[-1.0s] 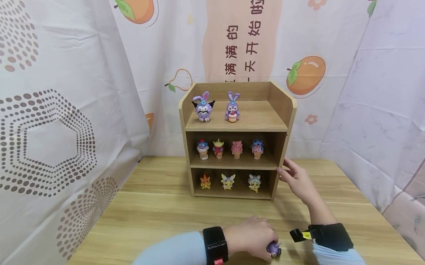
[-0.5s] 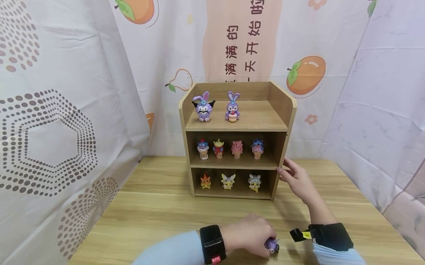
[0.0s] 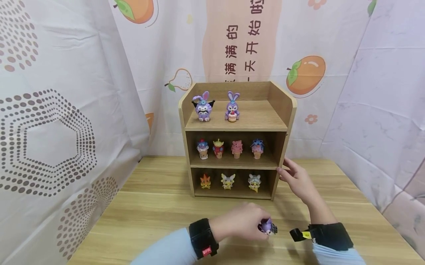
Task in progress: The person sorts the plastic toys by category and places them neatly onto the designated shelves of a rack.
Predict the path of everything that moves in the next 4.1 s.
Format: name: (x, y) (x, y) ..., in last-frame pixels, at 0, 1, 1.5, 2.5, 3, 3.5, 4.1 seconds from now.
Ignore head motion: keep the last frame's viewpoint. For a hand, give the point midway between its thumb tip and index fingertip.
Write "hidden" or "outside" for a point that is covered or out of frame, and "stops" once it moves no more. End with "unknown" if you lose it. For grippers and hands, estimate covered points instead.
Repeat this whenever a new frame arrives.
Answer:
purple Kuromi figurine with black bow: (267, 227) (259, 180) (257, 161) (254, 131) (259, 121) stops
left hand: (271, 235) (265, 185) (263, 167) (259, 133) (264, 123) stops

